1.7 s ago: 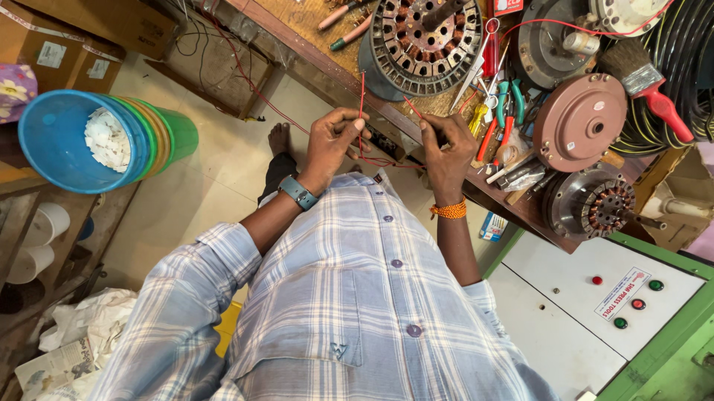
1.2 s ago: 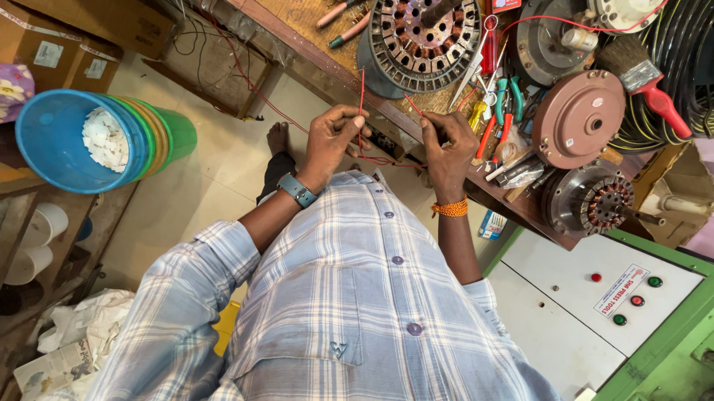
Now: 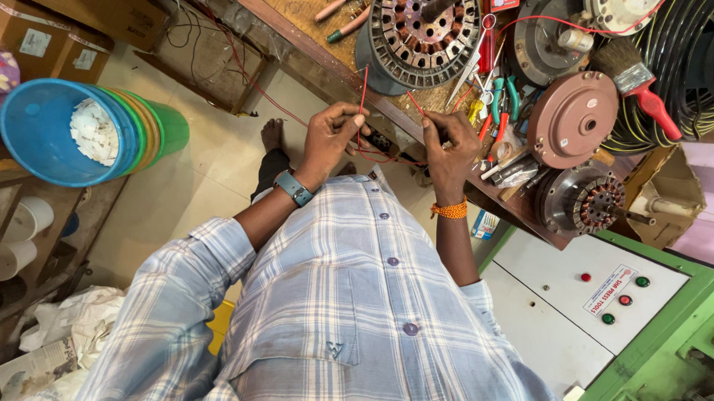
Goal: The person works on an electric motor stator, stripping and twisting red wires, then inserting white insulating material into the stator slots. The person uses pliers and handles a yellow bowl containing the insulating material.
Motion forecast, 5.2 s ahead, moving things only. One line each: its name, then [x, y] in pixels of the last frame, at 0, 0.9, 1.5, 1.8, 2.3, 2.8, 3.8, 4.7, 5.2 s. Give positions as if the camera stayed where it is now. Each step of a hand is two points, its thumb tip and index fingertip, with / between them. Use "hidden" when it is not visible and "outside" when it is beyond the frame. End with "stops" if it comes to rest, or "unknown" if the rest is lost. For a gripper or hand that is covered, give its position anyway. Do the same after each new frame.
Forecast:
red wire lead: [361, 109] [360, 110] [359, 107] [358, 108] [358, 110] [360, 108] [374, 105] [400, 95] [384, 100]
left hand: [361, 117]/[367, 115] [359, 117]/[365, 114] [359, 115]/[364, 112] [358, 115]/[365, 113] [358, 116]/[364, 115] [360, 116]/[366, 114] [369, 110]/[377, 113] [393, 101]/[400, 103] [382, 103]/[388, 107]

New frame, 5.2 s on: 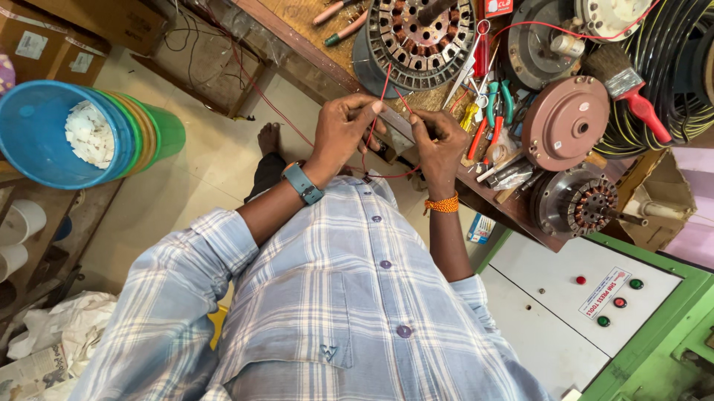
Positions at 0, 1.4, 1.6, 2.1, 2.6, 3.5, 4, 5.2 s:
red wire lead: [380, 102] [387, 100] [389, 103] [350, 108] [310, 85] [353, 58] [385, 30] [265, 92]
red wire lead: [411, 111] [414, 114] [413, 114] [416, 114] [419, 114] [499, 153] [514, 162] [421, 127]
left hand: [378, 105]/[385, 110] [386, 104]/[392, 107] [387, 107]/[392, 109] [347, 112]/[353, 111] [308, 85]/[316, 81] [350, 63]/[354, 52] [387, 25]/[389, 15] [262, 96]/[270, 100]
right hand: [415, 118]/[415, 113] [418, 120]/[418, 116] [418, 120]/[418, 116] [418, 120]/[420, 116] [424, 122]/[425, 120] [499, 161]/[496, 157] [511, 169]/[509, 165] [422, 133]/[424, 130]

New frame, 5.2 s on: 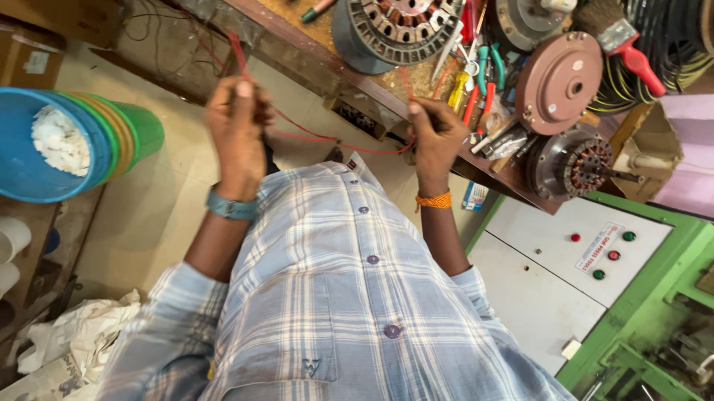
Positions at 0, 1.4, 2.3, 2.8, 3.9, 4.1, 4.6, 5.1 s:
red wire lead: [245, 78] [255, 91] stops
red wire lead: [412, 100] [470, 133] hidden hidden hidden hidden hidden hidden
steel scissors: [448, 47] [448, 47] [459, 29] [476, 62] [471, 58] stops
small metal blade tool: hidden hidden hidden [506, 27] [406, 83] [397, 85] [457, 69] hidden
left hand: [243, 83]/[252, 86] outside [372, 66]/[371, 57] [366, 69]/[370, 72] [365, 74]/[358, 84] [360, 75]/[357, 84] [344, 90]/[345, 101] [197, 130]/[207, 136]
right hand: [414, 106]/[415, 103] [473, 131]/[465, 137] [449, 31]/outside [490, 26]/outside [403, 89]/[395, 72] [399, 91]/[392, 73] [449, 71]/[444, 62] [555, 20]/[557, 24]

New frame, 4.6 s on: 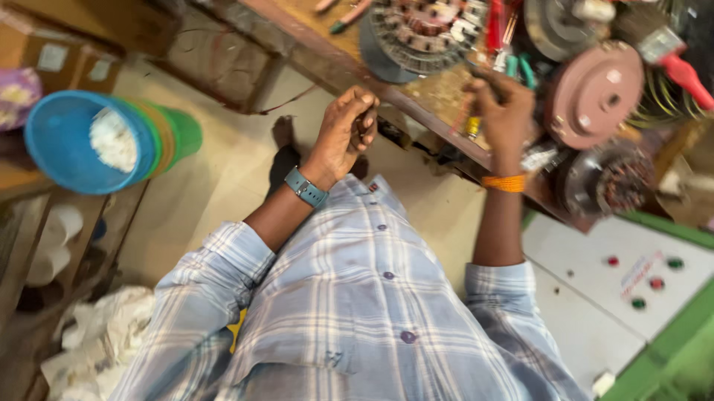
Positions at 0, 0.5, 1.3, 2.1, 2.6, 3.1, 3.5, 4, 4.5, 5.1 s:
red wire lead: [288, 101] [288, 101] [275, 67] [330, 160] [296, 175] [413, 135] [391, 112] [274, 78] [361, 64] [330, 69]
red wire lead: hidden hidden hidden [353, 184] [328, 209] [433, 151] [414, 150] [548, 92] [496, 110] [448, 123]
left hand: [367, 99]/[368, 110] [228, 134]/[237, 140] [262, 74]/[264, 65] [157, 35]/[168, 49] outside [366, 159]/[379, 146] [407, 129]/[419, 128] [290, 91]/[290, 85] [367, 68]/[365, 62] [335, 68]/[334, 66]
right hand: [476, 82]/[471, 73] [593, 32]/[596, 35] [360, 295]/[358, 291] [515, 261]/[497, 243] [494, 318]/[505, 311] [429, 174]/[425, 164] [419, 164]/[411, 154] [543, 91]/[538, 83] [495, 115]/[501, 100] [450, 129]/[450, 121]

